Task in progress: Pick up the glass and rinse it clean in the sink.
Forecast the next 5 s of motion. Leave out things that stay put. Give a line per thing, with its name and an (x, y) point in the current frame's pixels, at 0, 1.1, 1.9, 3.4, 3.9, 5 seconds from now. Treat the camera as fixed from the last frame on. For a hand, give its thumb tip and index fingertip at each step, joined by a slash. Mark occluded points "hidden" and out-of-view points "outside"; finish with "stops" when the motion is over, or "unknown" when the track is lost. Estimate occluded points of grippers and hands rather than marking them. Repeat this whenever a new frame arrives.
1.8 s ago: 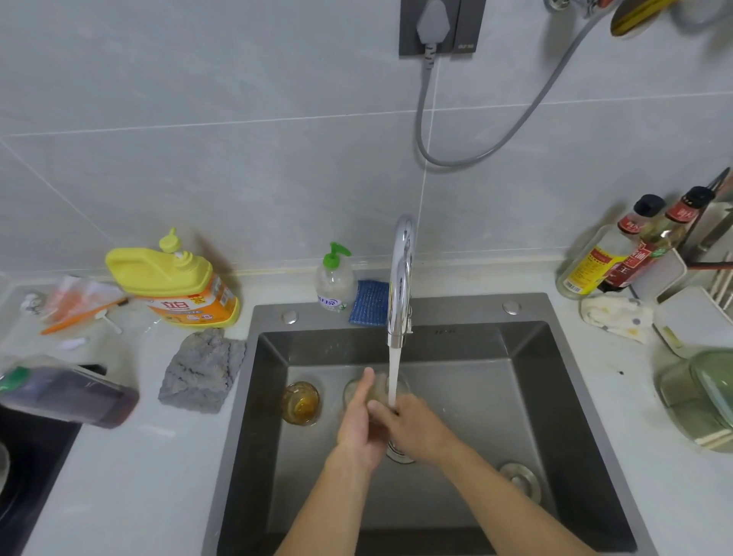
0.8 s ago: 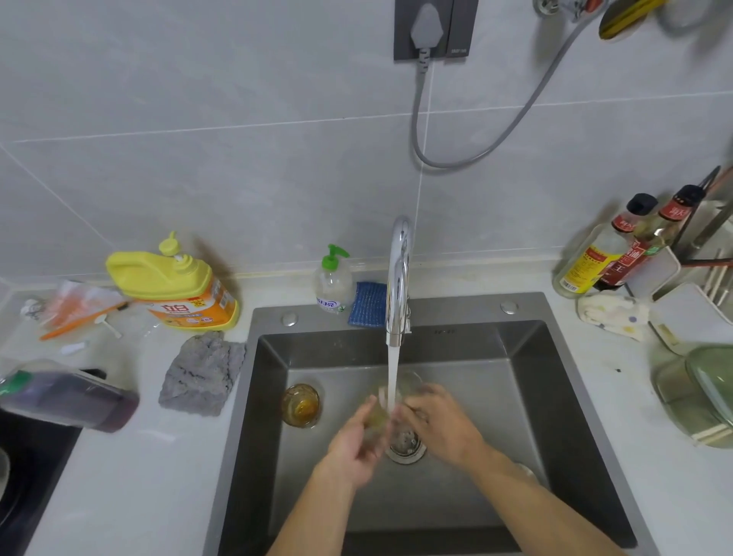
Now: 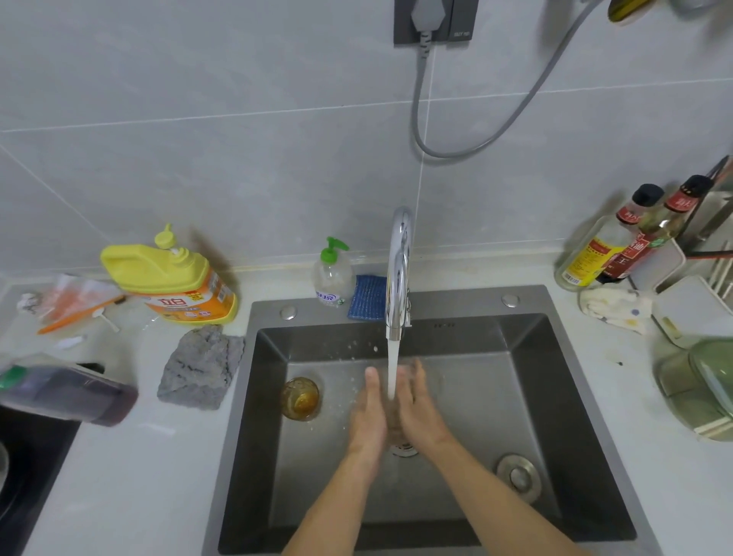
clear drinking glass: (392, 409) (397, 406) (387, 406) (396, 407) (393, 390) (389, 393)
left hand: (367, 366)/(388, 380) (389, 372)/(415, 402) (379, 369)/(393, 392) (366, 358)/(387, 376) (382, 354)/(413, 370) (382, 366)/(397, 395)
right hand: (395, 368)/(413, 355) (402, 375)/(409, 362) (367, 424)/(358, 417) (404, 371)/(393, 371) (399, 375)/(398, 351) (375, 408)/(362, 411)

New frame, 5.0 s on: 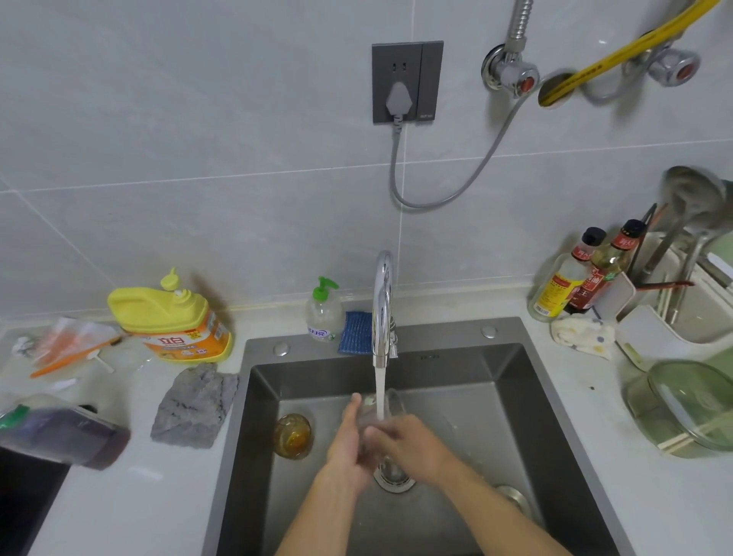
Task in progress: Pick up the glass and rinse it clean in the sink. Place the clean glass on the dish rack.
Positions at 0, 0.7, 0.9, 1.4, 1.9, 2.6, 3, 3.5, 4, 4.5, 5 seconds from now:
clear drinking glass: (378, 422) (386, 426) (387, 434) (385, 434) (359, 440) (409, 452) (401, 437) (405, 463) outside hidden hidden
left hand: (371, 395)/(386, 424) (366, 402)/(396, 424) (374, 385)/(372, 408) (383, 398)/(382, 416) (380, 415)/(349, 417) (414, 421)/(429, 447) (425, 419)/(410, 422) (429, 477)/(422, 448) outside unknown
right hand: (365, 436)/(353, 439) (366, 404)/(391, 384) (392, 399)/(394, 389) (392, 409)/(377, 395) (390, 362)/(381, 347) (398, 413)/(394, 432) (408, 427)/(409, 402) (415, 471)/(428, 446) outside unknown

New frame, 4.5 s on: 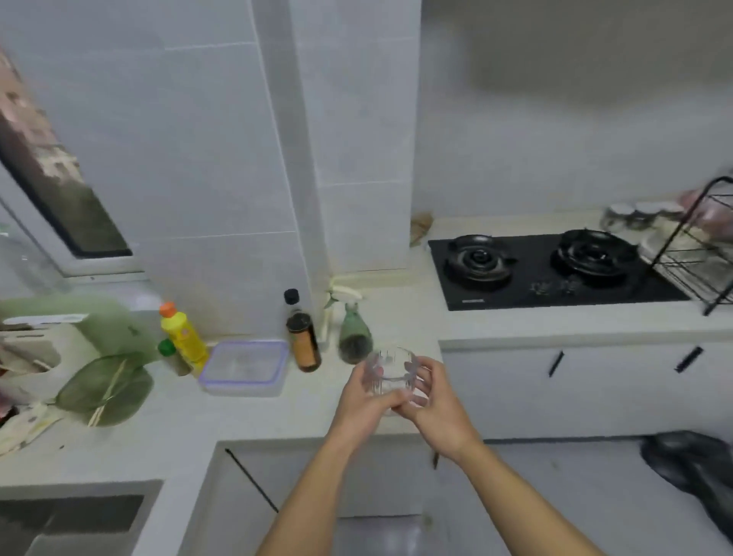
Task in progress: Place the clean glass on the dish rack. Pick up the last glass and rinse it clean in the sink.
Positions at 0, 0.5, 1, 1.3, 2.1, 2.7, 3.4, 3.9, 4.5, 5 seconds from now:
clear drinking glass: (393, 376) (622, 347) outside outside outside outside outside hidden hidden hidden
left hand: (410, 404)/(387, 361) (638, 373)/(614, 337) outside outside outside outside outside outside/(703, 350) outside outside
right hand: (391, 406)/(408, 364) (615, 371)/(639, 344) outside outside outside outside outside outside/(700, 339) outside outside

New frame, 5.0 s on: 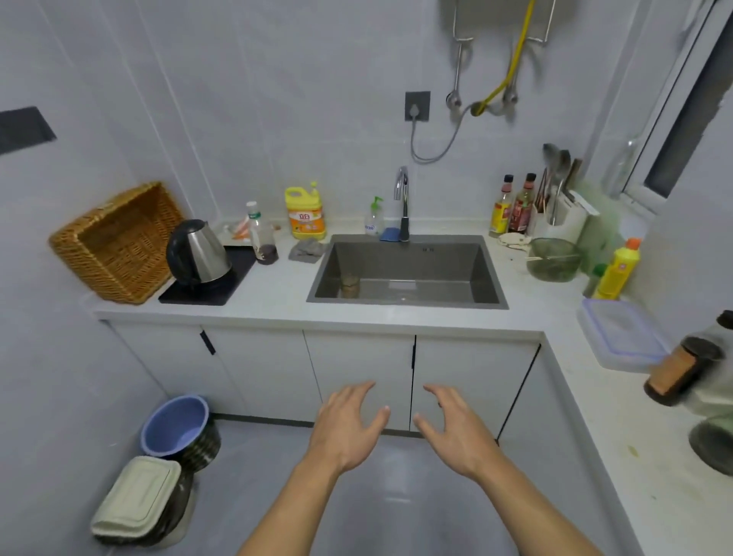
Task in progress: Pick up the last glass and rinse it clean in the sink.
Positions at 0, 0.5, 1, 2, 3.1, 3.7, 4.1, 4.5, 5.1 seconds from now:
clear drinking glass, last one: (349, 287) (349, 287) (349, 287) (349, 286) (385, 270) (396, 259) (407, 259) (392, 262) (397, 251)
chrome faucet handle: (404, 237) (404, 237) (404, 237) (404, 237) (408, 235) (406, 221) stops
left hand: (386, 403)/(373, 377) (377, 301)/(368, 293) (370, 280)/(368, 278) (364, 273)/(338, 267) (394, 255)/(381, 252) (399, 235)/(388, 245) (404, 225)/(407, 245) (378, 239)/(396, 247) (393, 225)/(400, 237)
right hand: (416, 412)/(425, 382) (395, 310)/(400, 298) (428, 284)/(422, 273) (400, 272)/(404, 267) (399, 236)/(405, 225) (404, 227)/(405, 228) (398, 236)/(409, 236) (391, 235)/(402, 235) (397, 217)/(394, 236)

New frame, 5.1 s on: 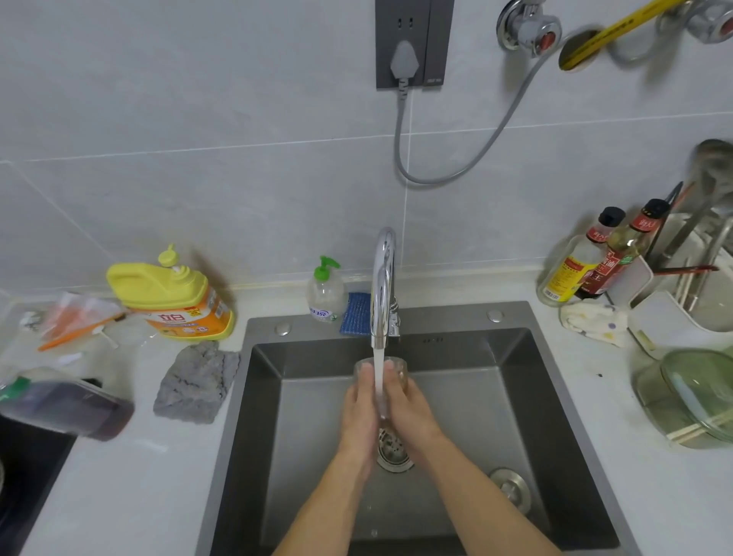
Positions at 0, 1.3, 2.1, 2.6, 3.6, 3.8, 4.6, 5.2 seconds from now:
clear drinking glass, last one: (380, 384) (384, 396) (376, 404) (377, 405) (376, 414) stops
left hand: (369, 361)/(386, 372) (371, 369)/(380, 382) (370, 377)/(382, 391) (362, 377)/(390, 393) (369, 381)/(387, 403) (358, 382)/(385, 405) (361, 386)/(385, 403) (349, 389)/(384, 409)
right hand: (379, 360)/(374, 372) (362, 418)/(358, 422) (363, 411)/(354, 415) (366, 433)/(362, 432) (365, 419)/(355, 425) (362, 429)/(357, 439) (360, 416)/(367, 439) (365, 423)/(364, 435)

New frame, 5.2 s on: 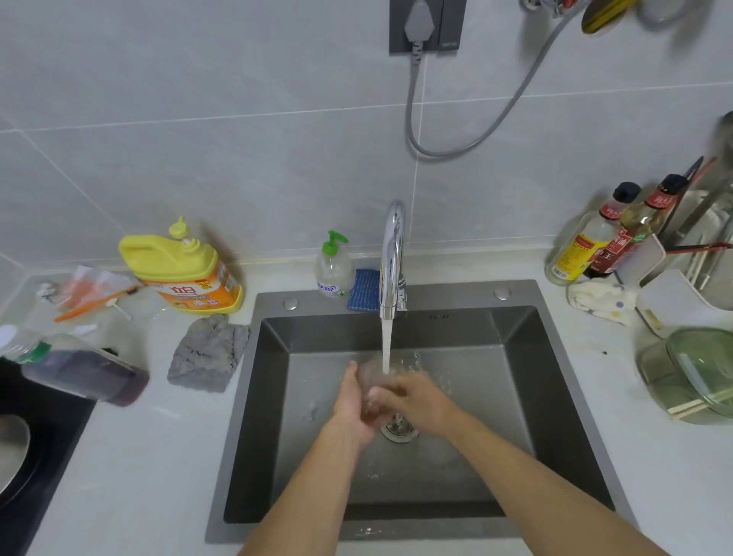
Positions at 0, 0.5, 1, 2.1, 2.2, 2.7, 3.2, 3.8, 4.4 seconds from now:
clear drinking glass, last one: (380, 383) (383, 391) (395, 368) (387, 374) (388, 375) (384, 369) (382, 375) (397, 386) (394, 382)
left hand: (357, 361)/(390, 380) (366, 382)/(389, 391) (376, 352)/(408, 373) (369, 347)/(396, 370) (369, 349)/(398, 370) (368, 351)/(396, 370) (362, 354)/(392, 368) (373, 351)/(398, 375) (392, 339)/(388, 357)
right hand: (373, 392)/(372, 403) (372, 369)/(390, 364) (382, 355)/(416, 338) (377, 395)/(379, 407) (378, 404)/(384, 407) (366, 381)/(370, 398) (367, 396)/(381, 408) (379, 349)/(396, 364) (409, 336)/(399, 345)

